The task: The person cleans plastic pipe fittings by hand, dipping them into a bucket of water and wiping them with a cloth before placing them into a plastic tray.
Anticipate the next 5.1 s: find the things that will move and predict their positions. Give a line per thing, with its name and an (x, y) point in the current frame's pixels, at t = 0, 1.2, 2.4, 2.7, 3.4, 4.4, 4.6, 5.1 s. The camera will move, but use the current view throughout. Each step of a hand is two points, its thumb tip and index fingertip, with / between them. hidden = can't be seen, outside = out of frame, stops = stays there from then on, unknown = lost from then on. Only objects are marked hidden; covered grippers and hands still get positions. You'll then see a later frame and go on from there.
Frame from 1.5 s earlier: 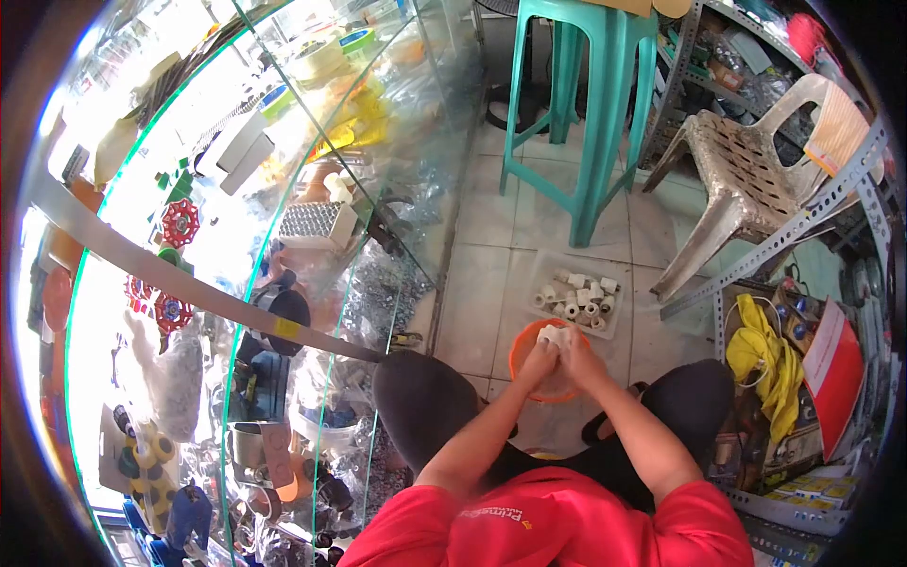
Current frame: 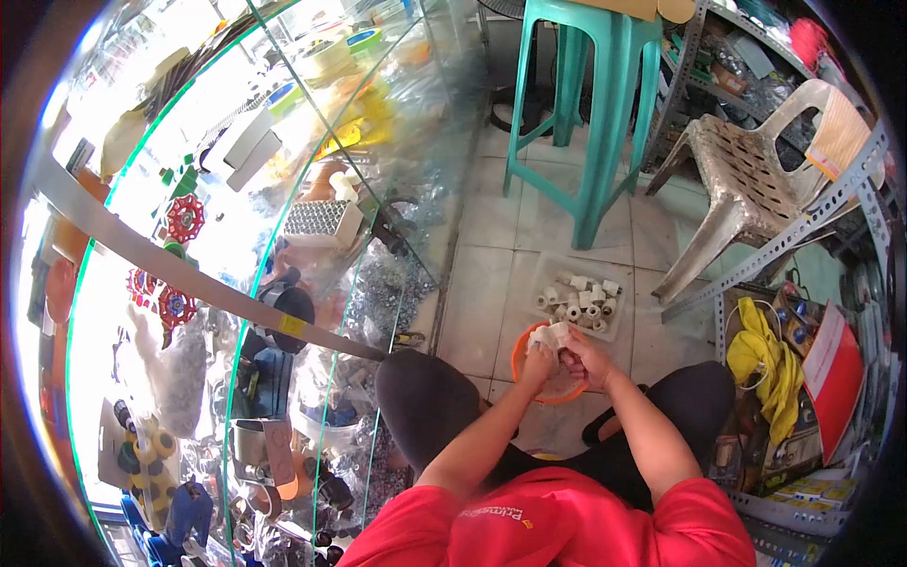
white plastic pipe fitting: (560, 332) (558, 335) (574, 329) (566, 339) (579, 331) (579, 341) stops
right hand: (567, 336)/(560, 325) (561, 347)/(566, 323) (585, 317)/(565, 323) (574, 328)/(565, 324) (593, 321)/(579, 334) (587, 330)/(576, 343) (579, 328)/(572, 342) (572, 343)/(571, 340)

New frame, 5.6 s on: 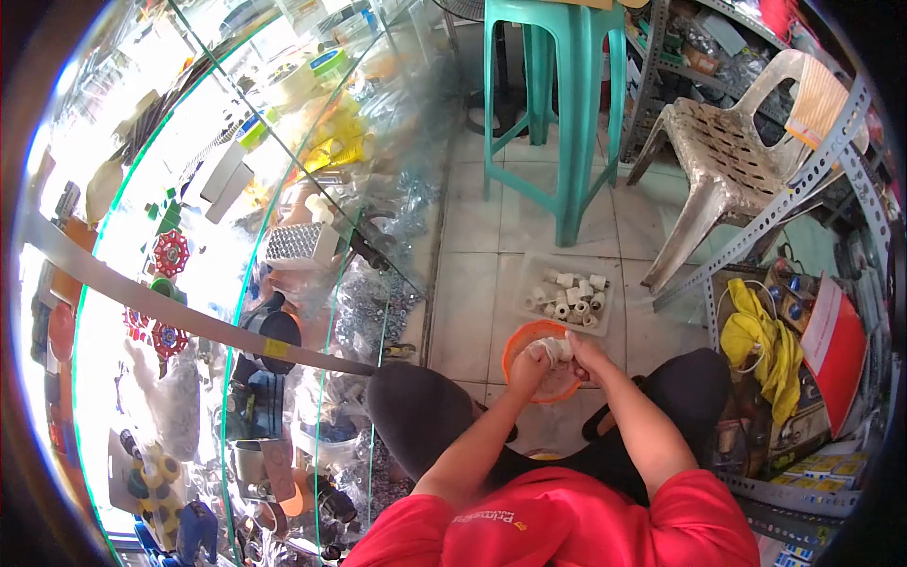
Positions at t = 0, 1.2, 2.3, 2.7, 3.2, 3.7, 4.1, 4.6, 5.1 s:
white wiping cloth: (551, 349) (543, 342) (533, 345) (534, 351) (524, 343) (528, 334) (531, 328) (538, 345) (542, 347)
white plastic pipe fitting: (564, 349) (558, 341) (548, 339) (556, 293) (561, 280) (561, 280) (561, 280) hidden hidden
left hand: (546, 352)/(548, 350) (540, 348)/(539, 348) (529, 347)/(534, 346) (531, 353)/(529, 349) (514, 335)/(522, 333) (523, 332)/(526, 331) (530, 328)/(535, 323) (539, 348)/(542, 348) (543, 353)/(540, 344)
right hand: (571, 329)/(566, 357) (561, 331)/(556, 340) (544, 349)/(552, 336) (553, 298)/(566, 289) (535, 359)/(538, 344) (537, 363)/(534, 361) (555, 353)/(550, 347) (550, 347)/(549, 338) (551, 343)/(537, 349)

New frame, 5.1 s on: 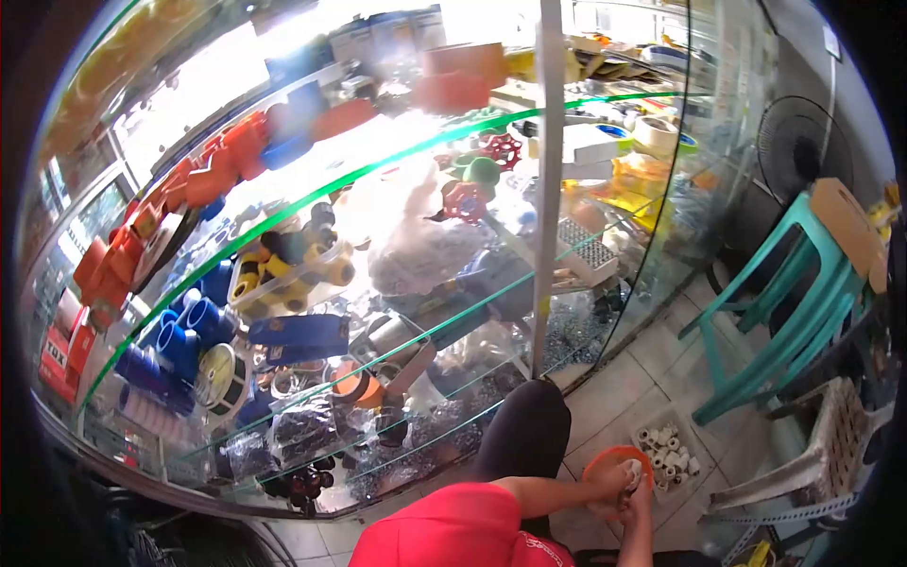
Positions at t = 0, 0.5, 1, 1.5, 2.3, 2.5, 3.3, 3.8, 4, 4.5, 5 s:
white plastic pipe fitting: (636, 478) (640, 479) (636, 475) (635, 476) (645, 474) (648, 480) (652, 468) (647, 468) (648, 472) (656, 472) (640, 469)
left hand: (630, 476)/(631, 469) (632, 475)/(635, 478) (630, 467)/(631, 469) (628, 471)/(626, 472) (635, 468)/(634, 473) (639, 473)/(636, 473) (636, 465)/(632, 467) (638, 462)/(634, 465) (643, 460)/(640, 462) (641, 464)/(642, 467) (638, 449)/(637, 458)
right hand: (643, 474)/(629, 470) (646, 476)/(638, 476) (633, 473)/(638, 474) (641, 477)/(639, 475) (656, 472)/(644, 476) (661, 473)/(646, 482) (661, 465)/(657, 464) (647, 466)/(651, 466) (655, 468)/(645, 468) (667, 467)/(648, 472) (649, 466)/(638, 473)

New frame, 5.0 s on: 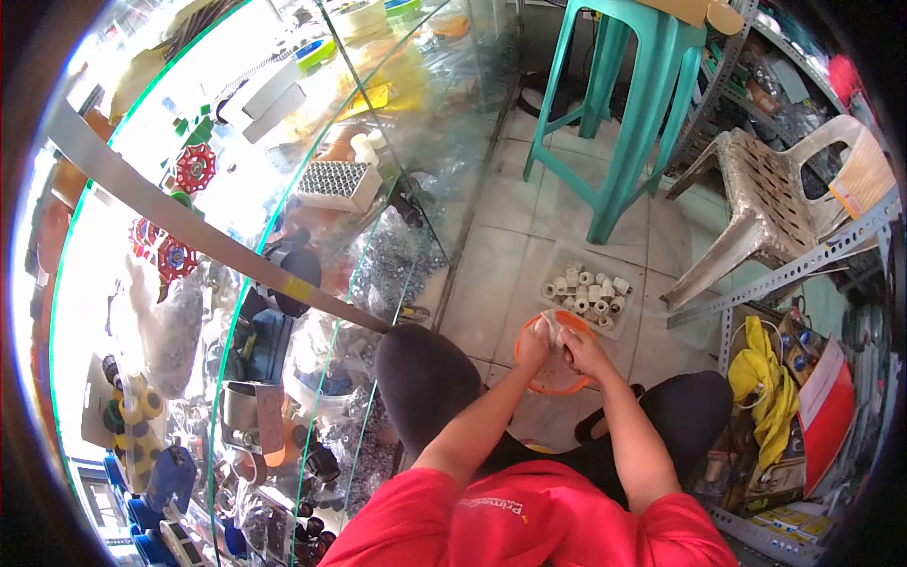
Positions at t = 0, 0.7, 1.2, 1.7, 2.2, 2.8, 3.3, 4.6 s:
white plastic pipe fitting: (560, 337) (572, 321) (567, 321) (560, 321) (593, 315) (562, 325) (568, 333) (558, 326)
left hand: (543, 319)/(551, 325) (566, 331)/(567, 325) (548, 323)/(558, 323) (543, 318)/(549, 322) (547, 322)/(559, 319) (553, 323)/(553, 316) (556, 327)/(561, 325) (543, 329)/(563, 331)
right hand: (565, 331)/(561, 341) (575, 328)/(573, 317) (567, 333)/(572, 317) (559, 335)/(564, 321) (605, 318)/(592, 314) (565, 333)/(561, 320) (566, 339)/(566, 328) (566, 334)/(566, 328)

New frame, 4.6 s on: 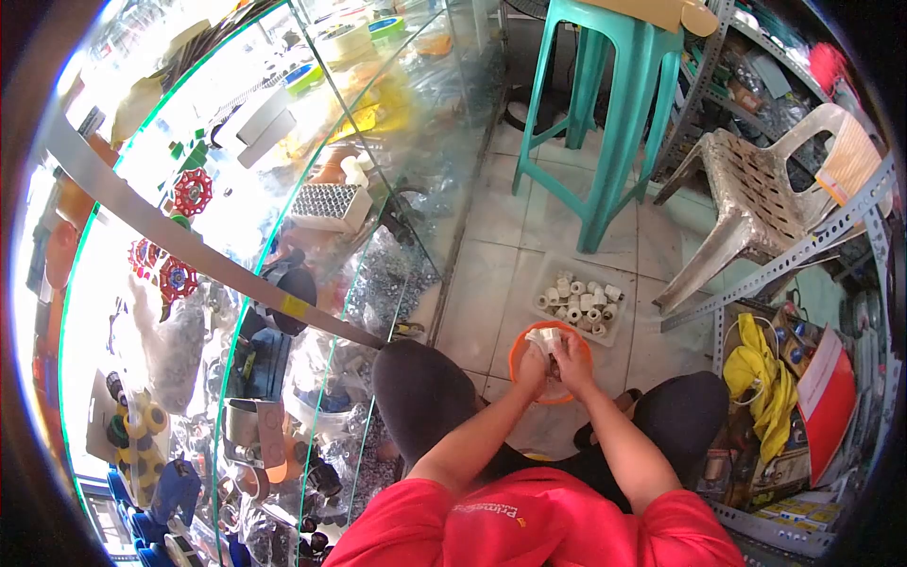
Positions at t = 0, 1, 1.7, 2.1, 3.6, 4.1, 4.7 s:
left hand: (536, 339)/(555, 340) (532, 340)/(538, 340) (550, 343)/(554, 336) (546, 341)/(555, 340) (538, 334)/(539, 335) (531, 333)/(537, 336) (548, 341)/(547, 338)
right hand: (558, 343)/(558, 337) (551, 354)/(553, 344) (566, 334)/(568, 333) (560, 345)/(564, 336) (538, 352)/(536, 348) (542, 358)/(549, 354) (562, 342)/(563, 338)

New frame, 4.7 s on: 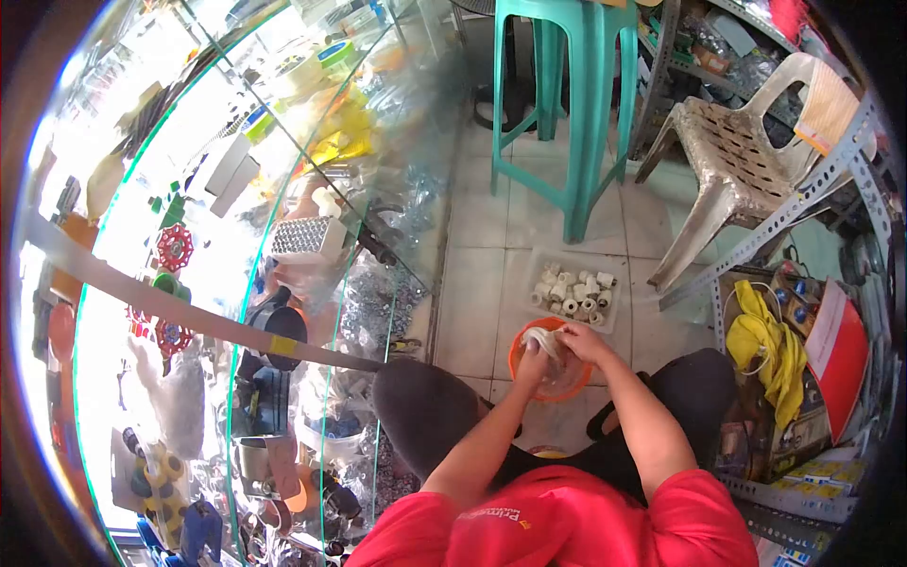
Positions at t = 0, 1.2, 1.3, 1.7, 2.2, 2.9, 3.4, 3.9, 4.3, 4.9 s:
white plastic pipe fitting: (558, 336) (551, 344) (554, 345) (549, 349) (551, 342) (556, 344) (555, 329) (544, 337) (559, 342) (555, 360)
left hand: (543, 339)/(542, 336) (541, 342)/(542, 336) (548, 346)/(547, 336) (547, 348)/(544, 341) (543, 340)/(546, 337) (543, 343)/(548, 339) (545, 336)/(560, 333) (531, 336)/(544, 330) (531, 349)/(532, 341) (533, 359)/(529, 348)
right hand: (557, 338)/(558, 333) (552, 344)/(558, 342) (553, 341)/(556, 339) (547, 355)/(555, 342) (558, 344)/(563, 339) (556, 343)/(564, 342) (560, 330)/(559, 322) (548, 349)/(554, 329) (551, 348)/(556, 337) (551, 357)/(548, 341)

